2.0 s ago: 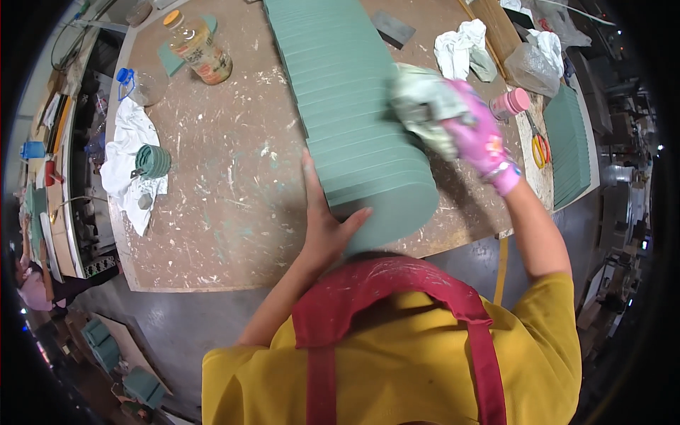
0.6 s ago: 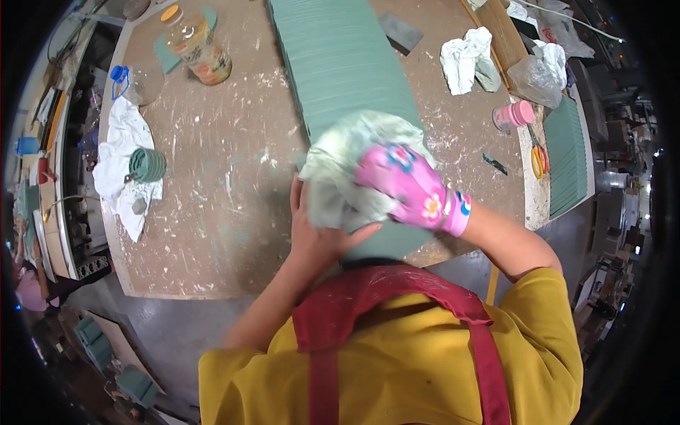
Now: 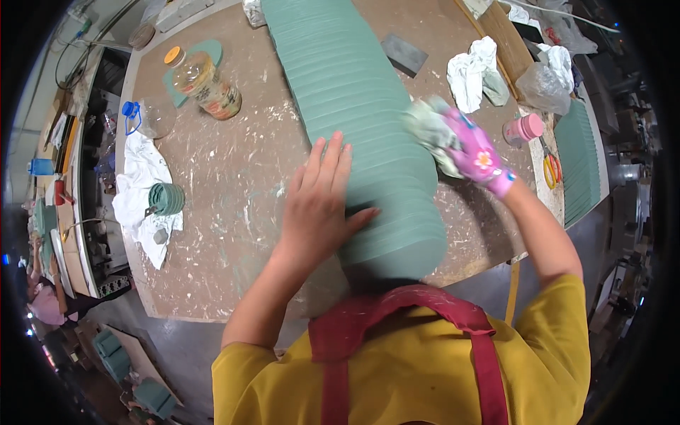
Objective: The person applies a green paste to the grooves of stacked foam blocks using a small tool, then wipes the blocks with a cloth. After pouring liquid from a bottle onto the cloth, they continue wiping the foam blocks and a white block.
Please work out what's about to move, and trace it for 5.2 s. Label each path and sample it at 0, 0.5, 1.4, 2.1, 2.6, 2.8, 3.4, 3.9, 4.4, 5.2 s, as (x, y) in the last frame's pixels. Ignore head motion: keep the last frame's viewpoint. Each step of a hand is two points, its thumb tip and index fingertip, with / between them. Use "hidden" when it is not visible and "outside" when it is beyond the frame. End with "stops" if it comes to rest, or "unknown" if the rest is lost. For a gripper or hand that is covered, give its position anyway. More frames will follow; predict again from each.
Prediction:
pale green wiping cloth: (432, 132) (433, 129) (352, 81) (473, 141) (442, 141) (431, 133) (427, 131) (426, 130) (426, 137) (432, 136)
small grey-green pad tool: (160, 236) (160, 236) (160, 236) (160, 236) (199, 194) (342, 132) (384, 122) (411, 126) (365, 36) (305, 22)
left hand: (365, 209)/(348, 148) (341, 152)/(308, 115) (340, 144)/(305, 110) (186, 243)/(184, 239) (206, 199)/(191, 188) (338, 144)/(334, 119) (375, 133)/(376, 115) (402, 137)/(405, 120) (355, 39)/(361, 26) (306, 42)/(302, 35)
right hand: (439, 144)/(435, 115) (444, 138)/(437, 116) (378, 102)/(367, 78) (485, 131)/(478, 121) (444, 137)/(440, 120) (423, 142)/(425, 116) (420, 141)/(418, 120) (420, 143)/(418, 123) (420, 145)/(419, 129) (429, 144)/(424, 131)

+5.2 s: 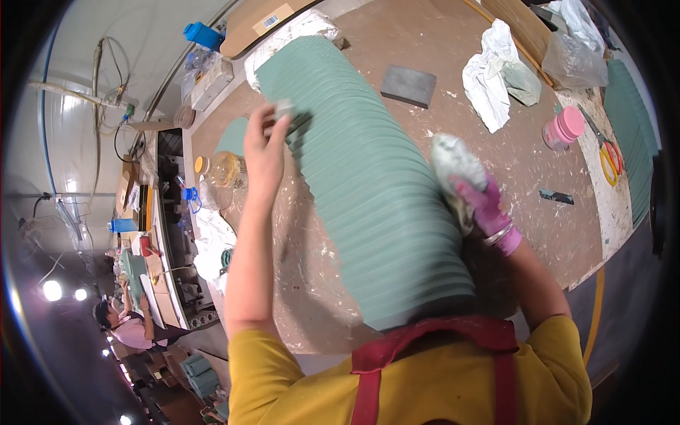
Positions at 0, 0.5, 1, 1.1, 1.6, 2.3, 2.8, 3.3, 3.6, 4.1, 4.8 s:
pale green wiping cloth: (455, 170) (324, 100) (346, 101) (378, 88) (420, 113) (420, 181) (345, 163) (336, 152) (424, 124) (366, 132) (343, 125)
small grey-green pad tool: (284, 109) (289, 137) (294, 135) (291, 135) (264, 244) (240, 305) (235, 299) stops
left hand: (297, 123)/(293, 116) (293, 144)/(287, 137) (297, 141)/(290, 132) (294, 143)/(287, 133) (268, 249)/(258, 242) (239, 304)/(235, 306) (355, 244)/(320, 213) (355, 226)/(338, 201) (356, 212)/(322, 176) (362, 204)/(328, 173) (363, 188)/(326, 159)
right hand: (451, 182)/(448, 166) (331, 104)/(320, 88) (351, 110)/(344, 88) (385, 100)/(380, 81) (425, 121)/(425, 103) (438, 202)/(424, 158) (357, 224)/(329, 201) (360, 187)/(339, 176) (426, 137)/(413, 118) (373, 145)/(359, 131) (336, 160)/(315, 146)

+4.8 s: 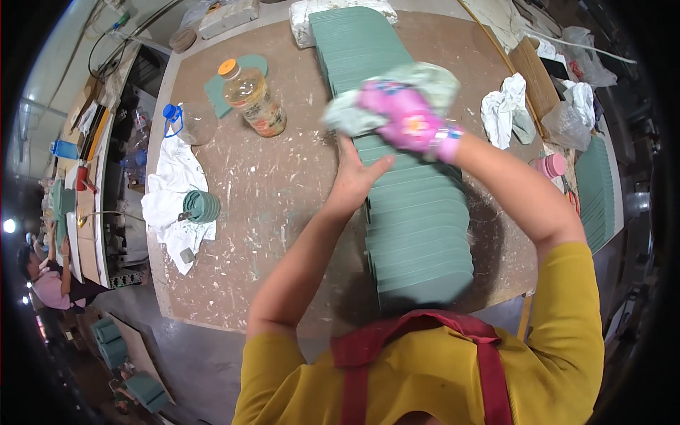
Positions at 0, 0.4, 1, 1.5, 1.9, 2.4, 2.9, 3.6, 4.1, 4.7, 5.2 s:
pale green wiping cloth: (393, 96) (469, 123) (423, 101) (425, 121) (407, 113) (454, 100) (409, 69) (339, 50) (323, 25) (351, 17) (454, 73)
left hand: (389, 158)/(349, 123) (391, 158)/(346, 120) (388, 161)/(346, 124) (387, 161)/(343, 121) (385, 162)/(346, 123) (376, 145)/(339, 105) (349, 119)/(319, 102) (362, 96)/(329, 80) (363, 100)/(332, 83) (361, 102)/(333, 79) (357, 96)/(333, 77)
right hand: (372, 123)/(355, 104) (474, 119)/(463, 99) (410, 110)/(405, 105) (416, 139)/(407, 131) (394, 150)/(377, 137) (467, 97)/(463, 71) (403, 72)/(389, 68) (360, 60)/(355, 47) (345, 37)/(337, 14) (370, 26)/(371, 12) (460, 88)/(456, 76)

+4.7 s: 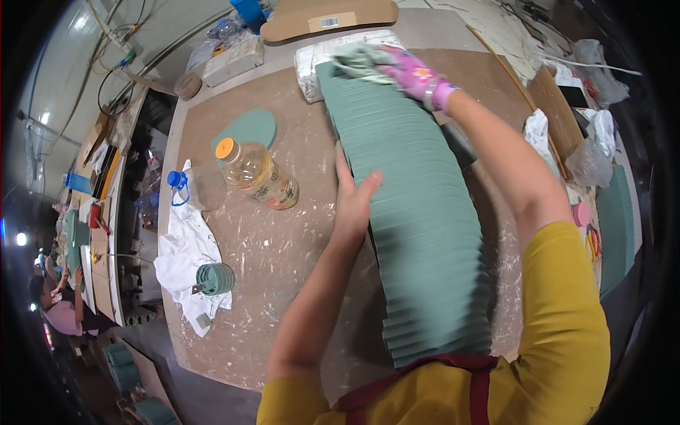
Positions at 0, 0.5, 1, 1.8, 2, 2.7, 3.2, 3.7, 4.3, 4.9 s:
stack of green foam blocks: (414, 197) (414, 197) (414, 197) (414, 197) (414, 197) (405, 195) (425, 263) (426, 273) (431, 278) (432, 275)
pale green wiping cloth: (363, 63) (475, 122) (509, 144) (479, 121) (399, 91) (474, 131) stops
bottle with orange cap: (259, 175) (259, 175) (259, 175) (224, 173) (229, 169) stops
white wrapped block: (335, 51) (335, 51) (335, 51) (335, 51) (335, 51) (335, 51) (335, 51) (335, 51) (335, 51) (346, 64)
left hand: (380, 173)/(347, 141) (375, 166)/(347, 139) (289, 225)/(243, 221) (249, 174)/(225, 172) (253, 197)/(219, 195) (345, 74)/(328, 60) (365, 143)/(357, 139) (384, 143)/(362, 135) (386, 152)/(368, 150) (316, 69)/(289, 71)
right hand: (384, 72)/(385, 54) (483, 138)/(478, 124) (514, 150)/(507, 124) (488, 116)/(476, 113) (419, 104)/(423, 86) (398, 65)/(397, 76) (442, 136)/(434, 127) (442, 135)/(427, 127) (439, 143)/(434, 121) (429, 164)/(422, 139)

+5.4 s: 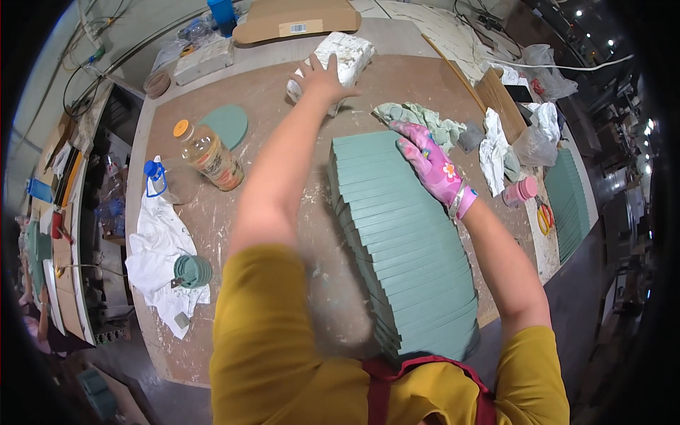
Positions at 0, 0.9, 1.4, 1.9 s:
stack of green foam blocks: (404, 239) (404, 235) (391, 245) (387, 247)
pale green wiping cloth: (425, 122) (425, 122) (422, 148) (492, 173)
white wrapped block: (335, 68) (372, 115) (379, 116) (379, 116)
dark grey sanding sponge: (471, 136) (471, 136) (471, 136) (478, 247)
left hand: (358, 85)/(329, 46) (348, 104)/(349, 102) (376, 378)/(341, 331) (392, 353)/(343, 319)
right hand: (402, 144)/(394, 125) (407, 142)/(408, 116) (437, 159)/(432, 150) (486, 267)/(473, 228)

